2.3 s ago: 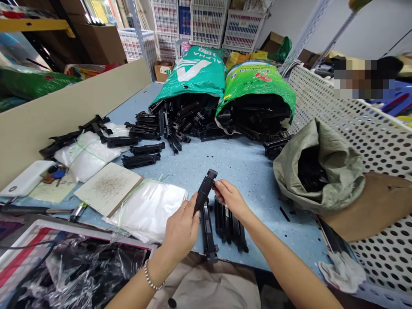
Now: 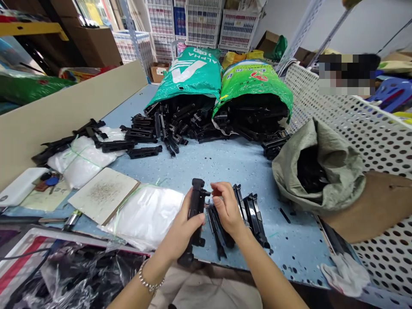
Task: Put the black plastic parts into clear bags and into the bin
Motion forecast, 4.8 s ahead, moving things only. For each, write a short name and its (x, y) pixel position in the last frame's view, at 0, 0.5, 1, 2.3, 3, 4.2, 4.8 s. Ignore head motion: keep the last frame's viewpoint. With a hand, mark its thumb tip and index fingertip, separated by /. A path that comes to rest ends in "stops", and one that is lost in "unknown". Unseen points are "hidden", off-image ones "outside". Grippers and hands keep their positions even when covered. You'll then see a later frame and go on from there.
black plastic part pair: (196, 215) (185, 219) (169, 231) (197, 224) (180, 209) (167, 233) (163, 239)
clear plastic bag: hidden hidden hidden hidden (160, 220) (152, 222) (151, 224)
left hand: (204, 215)/(198, 190) (192, 211)/(189, 195) unknown
right hand: (214, 200)/(209, 187) (195, 243)/(198, 240) (175, 260)/(176, 242) (189, 256)/(190, 233) (181, 229)/(178, 221) (180, 236)/(168, 245) (179, 242)/(169, 252)

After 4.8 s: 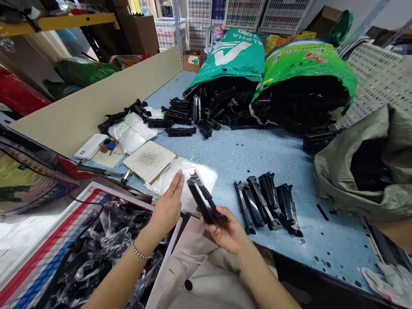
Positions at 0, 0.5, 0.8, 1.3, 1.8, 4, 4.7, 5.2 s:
black plastic part pair: (248, 206) (248, 206) (246, 206) (232, 208) (213, 181) hidden hidden hidden
black plastic part pair: (203, 200) (151, 239) hidden hidden hidden hidden hidden hidden
black plastic part pair: (262, 203) (262, 203) (262, 203) (262, 203) (262, 203) (249, 199) (216, 192) (211, 186)
clear plastic bag: (192, 187) (154, 227) hidden hidden hidden hidden hidden hidden
clear plastic bag: hidden hidden hidden (190, 181) (193, 195) hidden hidden hidden
left hand: (175, 203)/(188, 180) (152, 253)/(161, 250) unknown
right hand: (216, 206)/(207, 213) (202, 243)/(197, 224) (255, 215)/(255, 206) (241, 215)/(238, 205) (213, 191)/(211, 190) (255, 211)/(252, 204) (222, 200)/(218, 195) (217, 193)/(210, 188)

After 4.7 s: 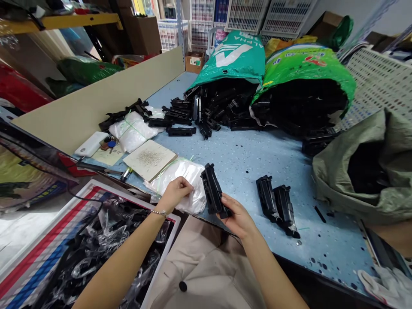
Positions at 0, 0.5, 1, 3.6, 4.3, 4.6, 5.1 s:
black plastic part pair: (214, 191) (210, 185) (207, 185) hidden hidden hidden hidden
left hand: (193, 188)/(188, 188) (193, 191)/(190, 180) (194, 191)/(191, 180) (141, 208)/(142, 212) (144, 169)/(132, 165) (142, 171)/(135, 166) (144, 178)/(132, 171)
right hand: (220, 199)/(217, 194) (215, 192)/(209, 187) (210, 191)/(207, 186) (170, 190)/(167, 183) (164, 188)/(161, 183) (165, 187)/(164, 183) (187, 177)/(182, 176)

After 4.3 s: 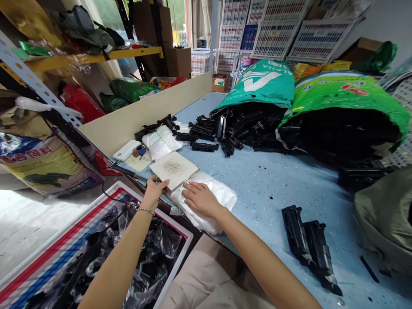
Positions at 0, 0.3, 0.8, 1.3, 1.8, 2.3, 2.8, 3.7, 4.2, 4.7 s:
black plastic part pair: (297, 233) (297, 233) (297, 233) (297, 232) (256, 217) (240, 194) (231, 197) (227, 224) (186, 227) hidden
black plastic part pair: (321, 254) (321, 254) (321, 254) (321, 254) (321, 254) (321, 254) (321, 254) (321, 254) (321, 254) (301, 250)
clear plastic bag: hidden hidden hidden (215, 201) (214, 204) (211, 209) (209, 210) (214, 205) (186, 220) hidden
stack of clear bags: (206, 201) (208, 202) (211, 204) (215, 201) stops
left hand: (168, 179)/(157, 174) (168, 182)/(162, 175) (168, 189)/(158, 180) (214, 213)/(212, 219) (213, 211)/(207, 213) (210, 211)/(204, 208) (205, 207)/(203, 208) (204, 212)/(216, 197) (183, 267)/(195, 252) unknown
right hand: (185, 202)/(182, 196) (185, 201)/(184, 196) (209, 195)/(204, 193) (312, 225)/(288, 210) (262, 223)/(257, 220) (238, 203)/(231, 205) (230, 203)/(225, 207) (228, 231)/(220, 234) (241, 246)/(229, 228) (315, 245)/(302, 238)

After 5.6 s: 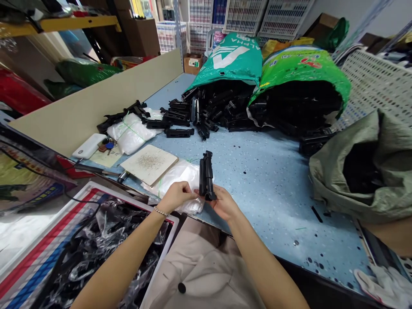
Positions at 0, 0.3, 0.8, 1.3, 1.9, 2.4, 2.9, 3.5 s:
black plastic part pair: (207, 176) (206, 178) (202, 198) (192, 199) (185, 193) (113, 233) hidden hidden
clear plastic bag: (190, 194) (184, 191) (186, 190) (177, 181) (189, 182) (137, 219) hidden hidden
left hand: (198, 195)/(188, 196) (174, 183)/(176, 188) (178, 191)/(189, 172) (180, 205)/(196, 184) (186, 214)/(202, 194) (128, 237)/(143, 225) (109, 246)/(101, 254) (140, 169)/(138, 168)
right hand: (208, 188)/(203, 190) (208, 189)/(203, 190) (206, 209)/(199, 211) (201, 205)/(197, 207) (195, 197)/(193, 201) (180, 185)/(179, 174) (174, 193)/(172, 181) (170, 194)/(168, 189)

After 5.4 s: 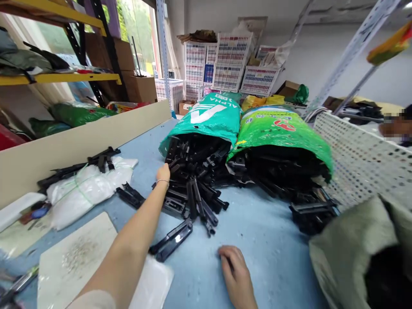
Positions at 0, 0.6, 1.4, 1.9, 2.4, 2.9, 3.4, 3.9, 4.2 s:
black plastic part pair: hidden hidden (221, 276) (221, 276) (212, 269) outside outside hidden hidden
black plastic part pair: hidden hidden (204, 268) (204, 268) (204, 268) (204, 268) (204, 268) (202, 250) outside
left hand: (174, 168)/(171, 166) (203, 258)/(202, 242) outside outside/(211, 308) outside outside outside/(211, 308) outside/(194, 285) outside/(204, 301)
right hand: (223, 259)/(217, 256) (259, 303)/(255, 286) outside outside (229, 273)/(225, 256) outside outside (213, 246)/(209, 243) outside

